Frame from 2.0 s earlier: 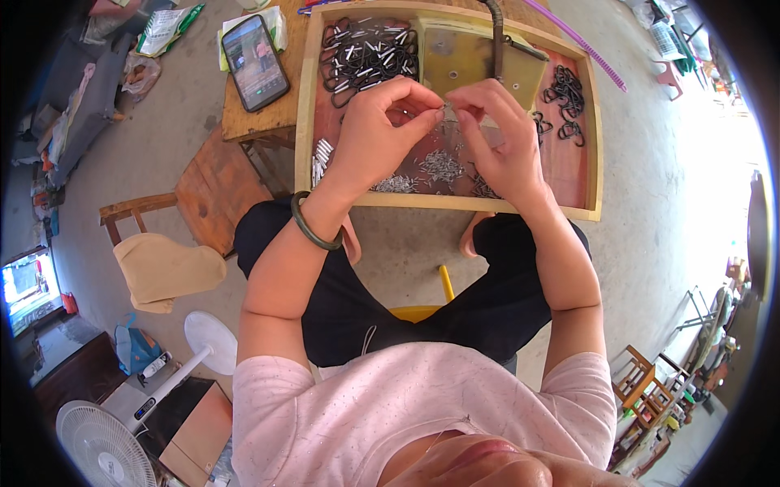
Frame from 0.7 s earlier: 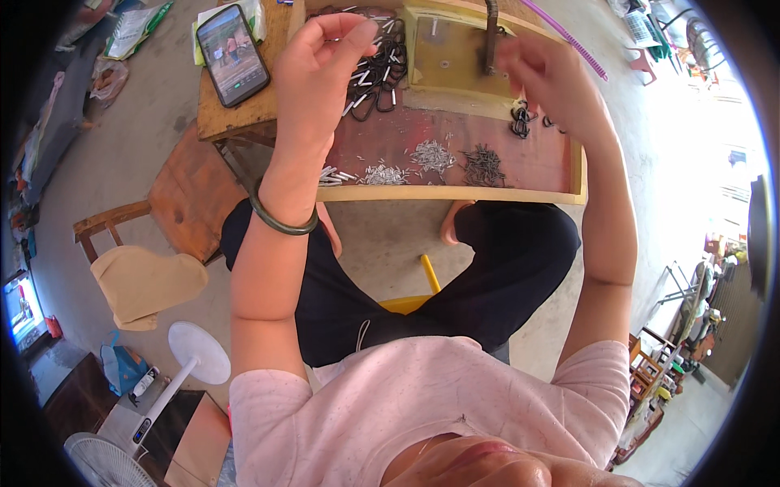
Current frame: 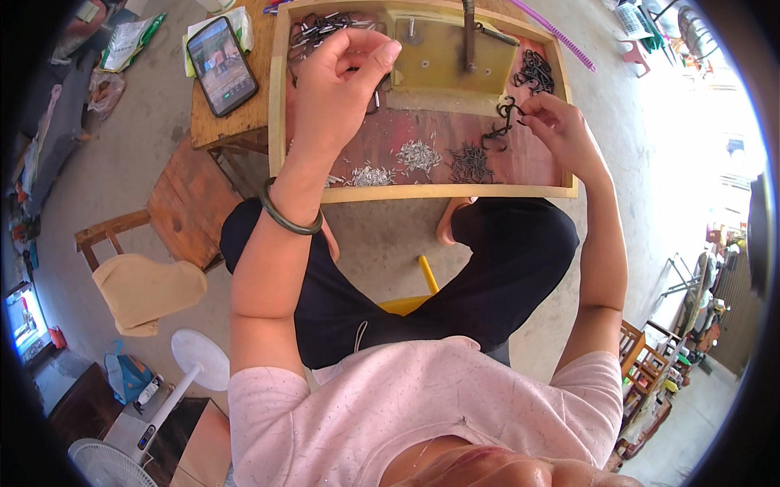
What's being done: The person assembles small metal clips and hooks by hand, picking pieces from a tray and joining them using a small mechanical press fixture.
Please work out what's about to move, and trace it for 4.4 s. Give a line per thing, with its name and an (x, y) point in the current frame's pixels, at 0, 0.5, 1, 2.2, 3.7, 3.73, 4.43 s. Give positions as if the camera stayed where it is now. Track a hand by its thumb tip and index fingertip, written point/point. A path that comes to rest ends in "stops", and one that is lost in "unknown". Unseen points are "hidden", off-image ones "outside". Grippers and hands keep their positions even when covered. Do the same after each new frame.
black carabiner hook: (512, 107) (471, 97) (435, 51) (422, 22) (418, 34) stops
left hand: (393, 47)/(389, 43) (434, 79)/(432, 90) (430, 64)/(425, 68) (412, 33)/(391, 40) (407, 37)/outside stops
right hand: (527, 119)/(523, 109) (488, 101)/(484, 90) (436, 74)/(427, 26) (426, 41)/outside (428, 26)/outside stops

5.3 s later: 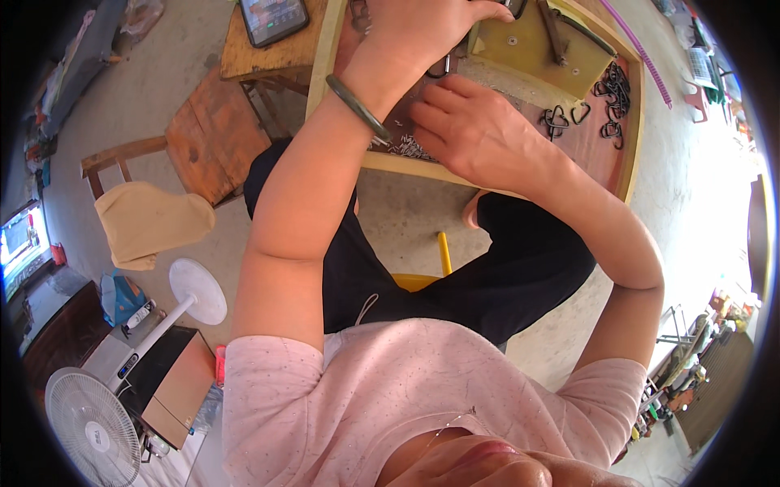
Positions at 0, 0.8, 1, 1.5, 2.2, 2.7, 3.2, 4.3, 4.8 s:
left hand: (500, 2)/outside (500, 5)/outside (498, 5)/outside (498, 3)/outside (497, 3)/outside (496, 3)/outside (496, 7)/outside outside (456, 64)/(454, 50)
right hand: (440, 143)/(439, 132) (554, 5)/outside outside outside outside outside outside (394, 132)/(393, 121) (480, 93)/(471, 82)

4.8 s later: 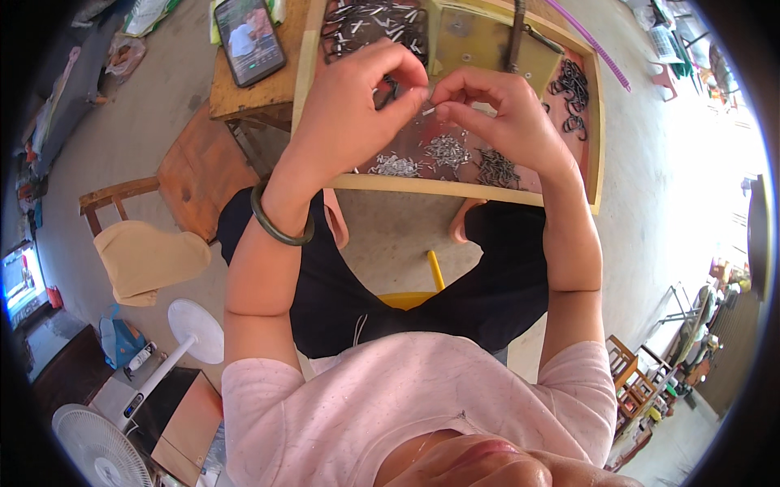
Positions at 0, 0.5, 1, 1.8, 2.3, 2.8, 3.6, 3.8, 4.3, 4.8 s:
small silver gate tube: (429, 111) (458, 79) (452, 84) (471, 95) (445, 76) (450, 83) (462, 117) (465, 119) (465, 119) (480, 119)
left hand: (418, 87)/(416, 74) (450, 85)/(453, 72) (446, 85)/(444, 74) (466, 99)/(467, 91) (439, 78)/(441, 76) (446, 85)/(447, 81) (456, 125)/(460, 116) (457, 126)/(460, 116) (457, 126)/(461, 115) (464, 118)/(468, 110)
right hand: (443, 110)/(434, 100) (473, 107)/(472, 95) (464, 118)/(466, 117) (483, 97)/(482, 85) (482, 123)/(477, 117) (476, 139)/(478, 137) (481, 123)/(473, 132) (482, 127)/(473, 134) (480, 125)/(472, 132) (483, 115)/(475, 119)

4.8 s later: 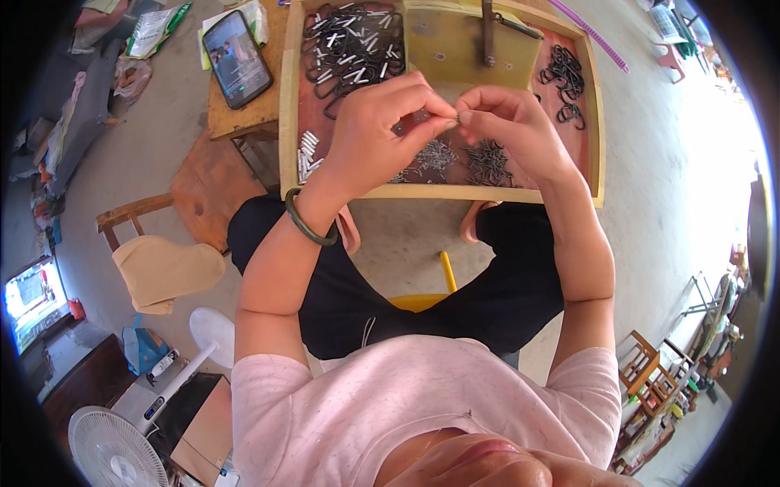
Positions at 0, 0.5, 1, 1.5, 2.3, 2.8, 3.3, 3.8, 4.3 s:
small silver gate tube: (455, 118) (445, 105) (440, 96) (425, 21) stops
black carabiner hook: hidden hidden hidden (523, 105) (494, 97) (477, 93) (435, 28) (437, 12) (437, 16)
thin dark metal pin: (459, 118) (450, 103) hidden hidden hidden hidden hidden hidden hidden
left hand: (439, 119)/(442, 110) (434, 109)/(437, 99) (436, 105)/(434, 93) (373, 30)/(365, 18) (380, 29)/(377, 22) (457, 80)/(452, 84) (429, 41)/(428, 41) (432, 23)/(405, 21) (429, 32)/(400, 50)
right hand: (460, 114)/(453, 119) (459, 104)/(451, 103) (452, 96)/(448, 83) outside/(441, 4) (523, 130)/(513, 118) (501, 100)/(495, 83) (443, 46)/(436, 6) (440, 31)/outside (446, 34)/outside

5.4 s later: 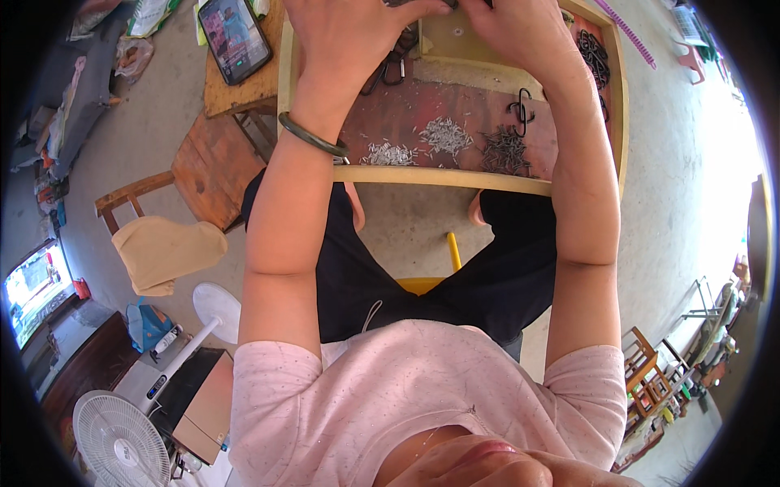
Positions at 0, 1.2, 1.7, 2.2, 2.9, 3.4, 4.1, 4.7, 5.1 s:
left hand: outside outside outside outside outside outside (435, 2)/outside outside outside
right hand: outside (417, 156)/(399, 139) (439, 47)/(422, 35) outside (442, 3)/outside outside outside (373, 138)/(366, 134) (365, 137)/(355, 134)

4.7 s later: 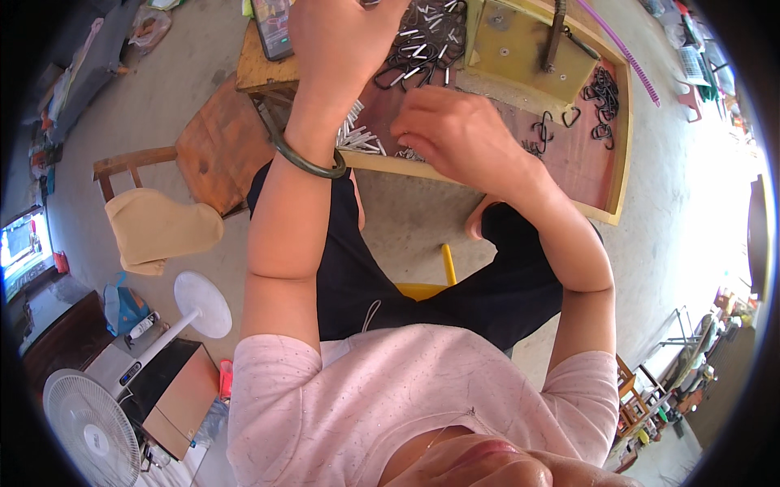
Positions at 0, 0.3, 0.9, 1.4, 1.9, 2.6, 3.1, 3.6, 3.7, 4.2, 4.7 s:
small silver gate tube: hidden hidden (505, 108) (513, 86) (507, 92) (532, 99) (515, 92) (495, 78) (494, 83) (506, 108) (509, 107)
left hand: outside outside (494, 111)/(491, 101) (506, 93)/(510, 81) (504, 95)/(503, 85) (529, 103)/(530, 96) (512, 98)/(508, 93) (488, 82)/(489, 77) (488, 87)/(489, 82) (502, 115)/(506, 106) (502, 109)/(506, 102)
right hand: (412, 134)/(406, 130) (402, 133)/(392, 129) (518, 112)/(518, 96) (527, 131)/(529, 126) (515, 138)/(518, 135) (538, 94)/(530, 89) (526, 102)/(528, 92) (506, 140)/(508, 136) (505, 136)/(507, 129) (521, 117)/(511, 119) (523, 114)/(514, 117)

